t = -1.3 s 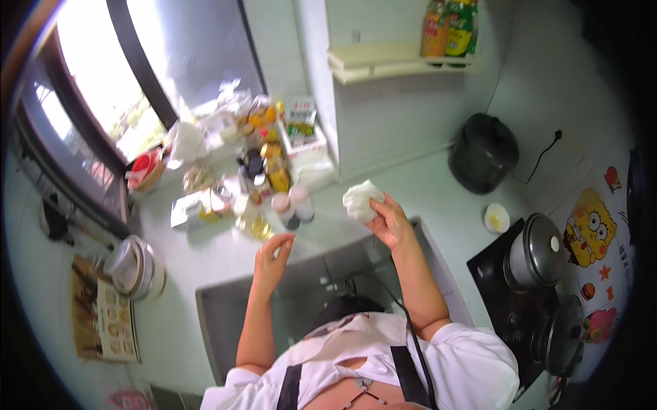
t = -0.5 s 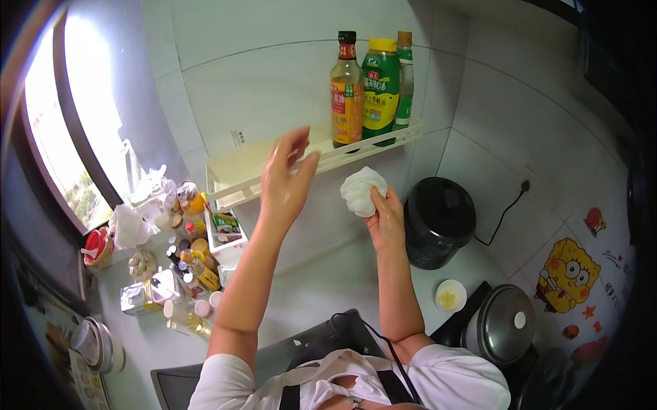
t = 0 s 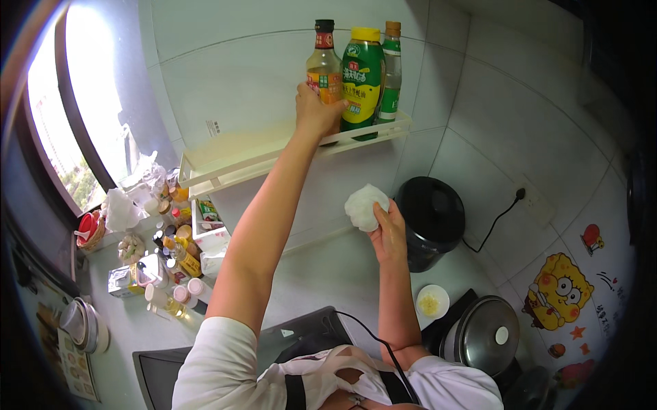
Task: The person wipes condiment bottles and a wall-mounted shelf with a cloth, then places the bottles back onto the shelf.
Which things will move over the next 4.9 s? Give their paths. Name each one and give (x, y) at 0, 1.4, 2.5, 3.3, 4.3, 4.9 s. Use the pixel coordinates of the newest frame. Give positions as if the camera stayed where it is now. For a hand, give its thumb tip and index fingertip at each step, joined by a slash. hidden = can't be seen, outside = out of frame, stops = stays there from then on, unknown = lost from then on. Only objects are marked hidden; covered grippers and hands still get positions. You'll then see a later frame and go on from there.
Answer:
white wiping cloth: (364, 206) (252, 272) (200, 298) (213, 292) (237, 301) (254, 286)
orange-label bottle with black cap: (324, 84) (233, 297) (222, 309) (221, 307) (221, 307) (245, 296)
left hand: (345, 100)/(311, 86) (244, 314)/(225, 289) (234, 320)/(223, 300) (233, 320)/(221, 302) (236, 320)/(217, 303) (248, 311)/(234, 282)
right hand: (377, 202)/(373, 193) (252, 268)/(250, 259) (199, 306)/(194, 288) (209, 286)/(213, 290) (234, 299)/(239, 299) (253, 286)/(255, 282)

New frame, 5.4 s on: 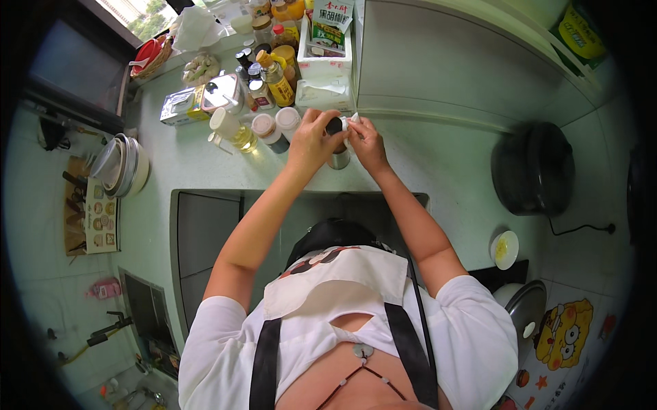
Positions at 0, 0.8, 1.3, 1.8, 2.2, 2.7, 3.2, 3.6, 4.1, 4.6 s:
white wiping cloth: (350, 124) (336, 127) (339, 120) (341, 120) (343, 128) (340, 119) (341, 120) (355, 147) (355, 144) (356, 139)
left hand: (344, 134)/(338, 113) (318, 134)/(328, 113) (318, 130)/(331, 109) (330, 127)/(320, 108) (328, 126)/(323, 107) (333, 127)/(330, 104) (333, 128)/(332, 107) (340, 128)/(334, 108) (346, 126)/(335, 108) (352, 124)/(337, 110)
right hand: (348, 127)/(347, 121) (337, 125)/(334, 120) (340, 114)/(336, 115) (345, 117)/(341, 115) (343, 127)/(342, 123) (340, 117)/(337, 113) (331, 111)/(328, 113) (354, 148)/(352, 147) (354, 148)/(352, 139) (359, 140)/(357, 128)

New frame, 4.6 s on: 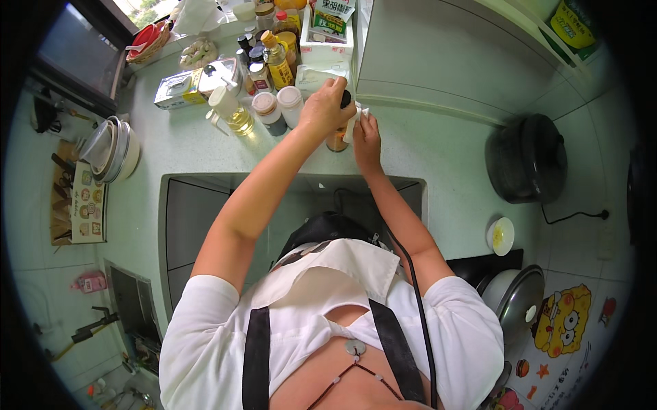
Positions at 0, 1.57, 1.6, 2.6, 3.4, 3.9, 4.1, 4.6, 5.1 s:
white wiping cloth: (355, 122) (358, 128) (357, 129) (365, 139) (355, 152) (348, 145) (349, 154) (351, 156) (375, 168)
left hand: (353, 105)/(339, 90) (362, 107)/(348, 98) (362, 108)/(349, 99) (352, 115)/(355, 98) (354, 115)/(345, 96) (345, 122)/(346, 102) (344, 122)/(344, 104) (346, 126)/(342, 103) (345, 126)/(339, 107)
right hand: (358, 123)/(356, 112) (358, 129)/(361, 113) (358, 129)/(362, 113) (367, 134)/(367, 126) (355, 156)/(359, 139) (358, 137)/(364, 118) (353, 151)/(356, 133) (355, 143)/(352, 139) (381, 168)/(383, 160)

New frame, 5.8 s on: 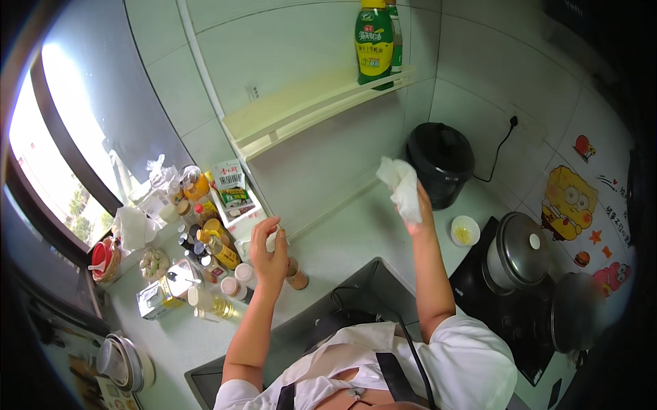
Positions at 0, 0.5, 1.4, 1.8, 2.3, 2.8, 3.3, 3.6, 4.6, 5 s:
white wiping cloth: (401, 187) (406, 69) (372, 66) (376, 67) (430, 87) (377, 218) (347, 232) (341, 207) (326, 211) (341, 226)
green sauce bottle with yellow cap: (375, 43) (375, 43) (368, 43) (367, 34) (428, 31) (351, 219) (329, 239) stops
left hand: (280, 233)/(276, 220) (348, 78)/(351, 71) (356, 47)/(351, 37) (361, 43)/(349, 28) (422, 56)/(391, 16) (357, 235)/(331, 216) (334, 250)/(311, 237) (335, 241)/(309, 222) (334, 244)/(315, 228) (323, 229)/(312, 216)
right hand: (411, 182)/(401, 171) (418, 64)/(411, 62) (373, 59)/(390, 44) (373, 59)/(391, 36) (430, 67)/(447, 40) (369, 234)/(361, 204) (344, 243)/(335, 224) (343, 212)/(337, 194) (323, 207)/(326, 205) (340, 225)/(338, 209)

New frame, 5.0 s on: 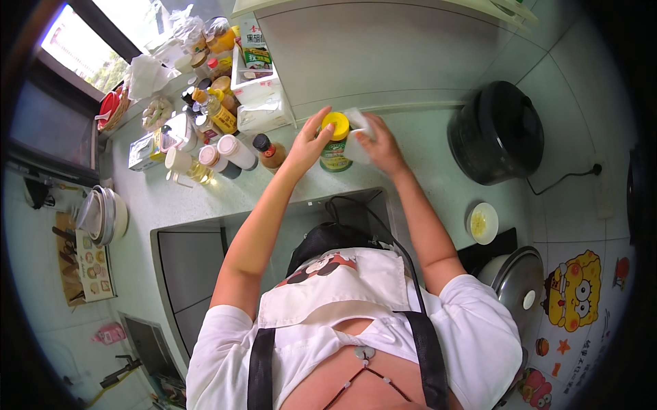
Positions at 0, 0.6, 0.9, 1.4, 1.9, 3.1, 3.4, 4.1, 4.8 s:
white wiping cloth: (356, 135) (357, 140) (372, 142) (364, 136) (363, 151) (371, 166) (373, 135) (364, 141) (350, 163)
green sauce bottle with yellow cap: (335, 142) (336, 143) (336, 143) (343, 148) (347, 150) (355, 150) (354, 151) (339, 144) (341, 146)
left hand: (331, 129)/(327, 109) (333, 125)/(329, 112) (330, 128)/(330, 103) (344, 145)/(347, 117) (360, 145)/(341, 121) (360, 147)/(343, 121) (352, 149)/(362, 119) (350, 130)/(328, 113) (355, 129)/(331, 118)
right hand: (354, 134)/(362, 113) (345, 157)/(360, 135) (368, 149)/(374, 138) (360, 149)/(368, 128) (364, 179)/(354, 161) (369, 172)/(372, 153) (375, 156)/(374, 133) (361, 157)/(370, 132) (346, 170)/(351, 145)

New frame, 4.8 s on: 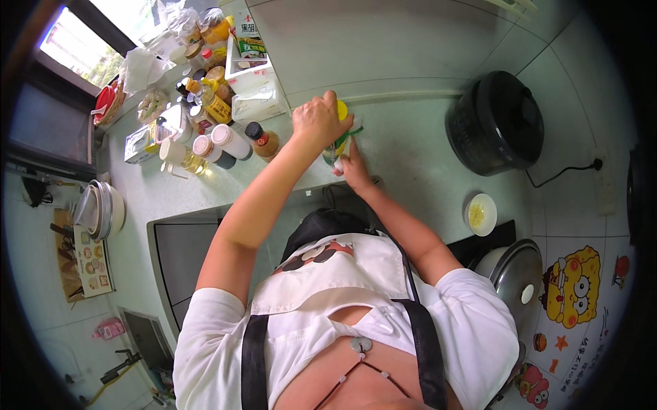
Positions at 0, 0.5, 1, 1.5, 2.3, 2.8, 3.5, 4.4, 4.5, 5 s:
white wiping cloth: (346, 152) (350, 146) (354, 159) (406, 96) outside outside hidden outside outside outside
left hand: (351, 117)/(327, 105) (326, 133)/(345, 107) (345, 132)/(324, 110) (347, 126)/(342, 93) outside outside outside outside outside outside
right hand: (342, 159)/(348, 134) (350, 160)/(346, 137) (355, 158)/(351, 146) (421, 114)/(415, 95) unknown

